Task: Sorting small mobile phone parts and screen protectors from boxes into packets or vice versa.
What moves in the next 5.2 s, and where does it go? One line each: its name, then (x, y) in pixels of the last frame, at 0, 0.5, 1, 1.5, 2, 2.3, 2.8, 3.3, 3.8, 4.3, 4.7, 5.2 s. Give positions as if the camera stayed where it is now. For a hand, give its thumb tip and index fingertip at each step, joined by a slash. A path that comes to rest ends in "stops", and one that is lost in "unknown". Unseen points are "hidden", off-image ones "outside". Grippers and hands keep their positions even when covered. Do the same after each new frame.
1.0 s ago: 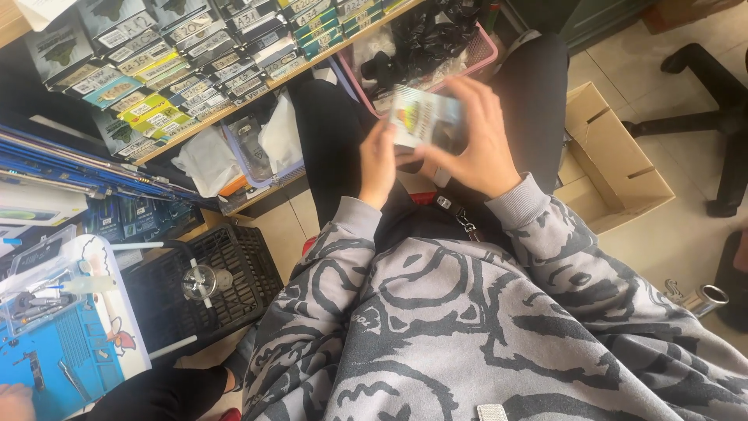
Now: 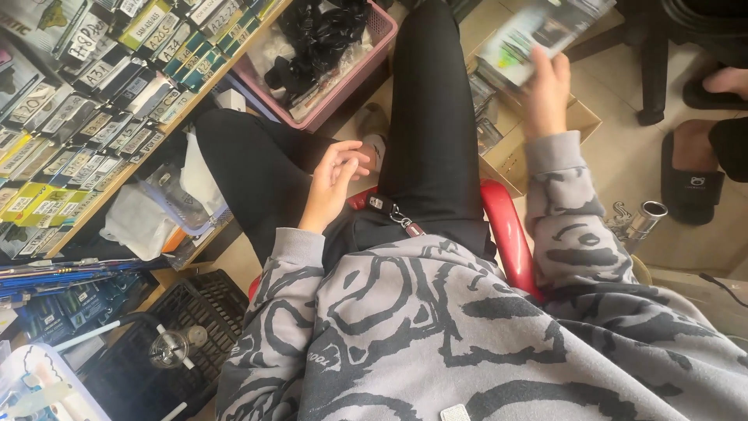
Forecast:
screen protector packet with green logo: (543, 34) (515, 141) (498, 135) (492, 124) (498, 132) (494, 134) hidden hidden hidden hidden hidden hidden
screen protector packet with green logo: (20, 239) (20, 239) (20, 239) (20, 239) (20, 239) (20, 239) (20, 239) (20, 239) (5, 243) (10, 252) (23, 252) (89, 282)
left hand: (358, 161)/(362, 149) (358, 162)/(363, 149) (363, 165)/(368, 151) (366, 166)/(368, 148) (366, 166)/(366, 148) (364, 166)/(363, 148) (231, 180)/(232, 171) (115, 244)/(110, 239) (71, 237)/(22, 229) (44, 263)/(47, 262) (35, 271)/(61, 263) (103, 304)/(122, 297)
right hand: (535, 49)/(534, 48) (507, 141)/(515, 148) (484, 146)/(504, 139) (483, 148)/(488, 127) (491, 134)/(497, 137) (472, 151)/(487, 145) (488, 129)/(485, 125) (401, 132)/(392, 121) (378, 157)/(377, 149) (379, 160)/(378, 150) (382, 162)/(381, 152) (369, 158)/(367, 149)

